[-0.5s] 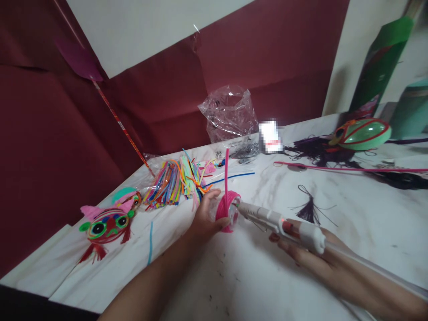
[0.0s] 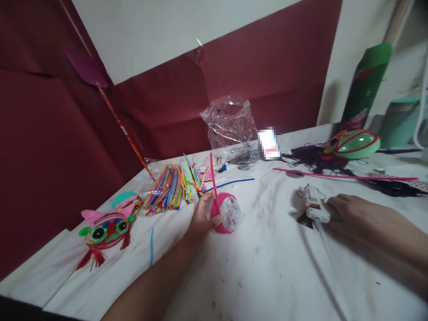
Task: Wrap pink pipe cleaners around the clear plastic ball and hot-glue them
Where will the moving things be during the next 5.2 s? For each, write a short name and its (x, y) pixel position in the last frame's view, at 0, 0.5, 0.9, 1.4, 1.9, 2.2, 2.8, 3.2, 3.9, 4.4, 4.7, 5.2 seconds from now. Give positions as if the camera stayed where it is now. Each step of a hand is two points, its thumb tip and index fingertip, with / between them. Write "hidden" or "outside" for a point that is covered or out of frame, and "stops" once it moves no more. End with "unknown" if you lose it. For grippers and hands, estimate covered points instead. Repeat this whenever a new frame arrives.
clear plastic ball wrapped with pink pipe cleaner: (226, 213) (227, 216) (228, 220) (230, 219) (230, 222) (231, 222) (230, 225) (230, 226) (226, 222) (225, 217) (222, 214) (224, 213)
white hot glue gun: (317, 208) (324, 213) (332, 220) stops
left hand: (222, 218)/(214, 197) (228, 226)/(218, 199) (235, 235)/(223, 204) (236, 234)/(224, 204) (237, 231)/(224, 207) (237, 233)/(224, 209) (234, 229)/(223, 208) (232, 232)/(225, 205) (228, 230)/(221, 206) (222, 215)/(213, 197) (214, 205)/(214, 197) (212, 202)/(221, 198)

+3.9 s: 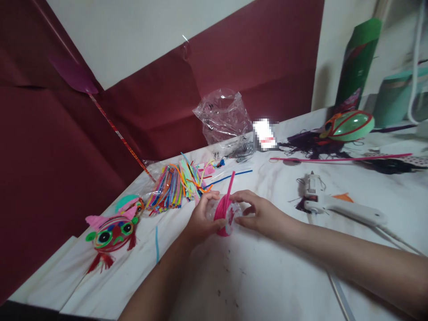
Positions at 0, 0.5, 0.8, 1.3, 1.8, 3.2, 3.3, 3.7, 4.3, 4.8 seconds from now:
clear plastic ball wrapped with pink pipe cleaner: (225, 215) (224, 210) (221, 207) (222, 206) (219, 204) (216, 202) (216, 202) (216, 201) (220, 205) (225, 207)
left hand: (226, 222)/(219, 200) (220, 208)/(211, 191) (211, 199)/(212, 192) (209, 197)/(218, 192) (205, 195)/(217, 188) (202, 195)/(210, 186) (202, 195)/(210, 185) (202, 194)/(214, 185) (211, 198)/(208, 191) (223, 213)/(213, 191)
right hand: (237, 220)/(226, 201) (236, 213)/(228, 195) (233, 220)/(229, 195) (229, 211)/(226, 192) (236, 202)/(229, 190) (238, 203)/(234, 194) (240, 204)/(234, 196) (243, 211)/(229, 201) (244, 214)/(233, 208) (241, 213)/(233, 199)

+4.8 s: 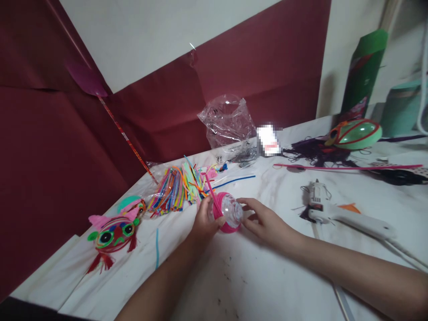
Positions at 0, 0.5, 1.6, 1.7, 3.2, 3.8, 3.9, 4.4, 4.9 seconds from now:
white hot glue gun: (331, 212) (331, 212) (331, 212) (331, 212) (331, 212) (331, 212) (331, 212) (325, 205) (304, 184)
dark purple tassel: (305, 214) (305, 214) (305, 214) (305, 214) (305, 214) (305, 214) (305, 214) (305, 214) (286, 193)
left hand: (226, 218)/(216, 195) (228, 220)/(218, 198) (236, 232)/(224, 200) (235, 231)/(223, 200) (242, 234)/(229, 201) (234, 231)/(222, 199) (232, 230)/(221, 198) (225, 221)/(216, 194) (220, 223)/(215, 195)
right hand: (244, 219)/(235, 205) (242, 222)/(232, 206) (234, 237)/(230, 199) (235, 232)/(230, 199) (236, 216)/(239, 224) (260, 176)/(255, 173) (277, 178)/(272, 176) (343, 219)/(339, 217) (297, 197)/(291, 194)

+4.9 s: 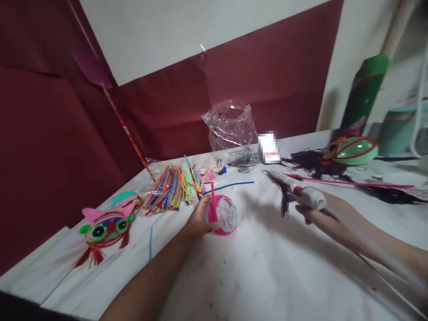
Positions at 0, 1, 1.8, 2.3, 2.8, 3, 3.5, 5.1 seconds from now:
clear plastic ball wrapped with pink pipe cleaner: (223, 215) (223, 216) (226, 253) (241, 264) (230, 235) (223, 218) (223, 216) (219, 213)
white hot glue gun: (304, 194) (283, 193) (284, 211) (306, 205) stops
dark purple tassel: (285, 202) (272, 200) (221, 197) (240, 217) (309, 150) hidden hidden hidden
left hand: (218, 227)/(214, 198) (214, 225)/(217, 196) (208, 264)/(224, 210) (213, 285)/(241, 232) (217, 246)/(227, 215) (216, 224)/(217, 200) (218, 217)/(213, 197) (217, 213)/(212, 195)
right hand: (297, 206)/(289, 203) (285, 202)/(285, 202) (300, 219)/(293, 214) (294, 212)/(272, 195) (300, 158)/(297, 153) (326, 170)/(324, 166) (374, 152)/(376, 148) (363, 169)/(361, 165)

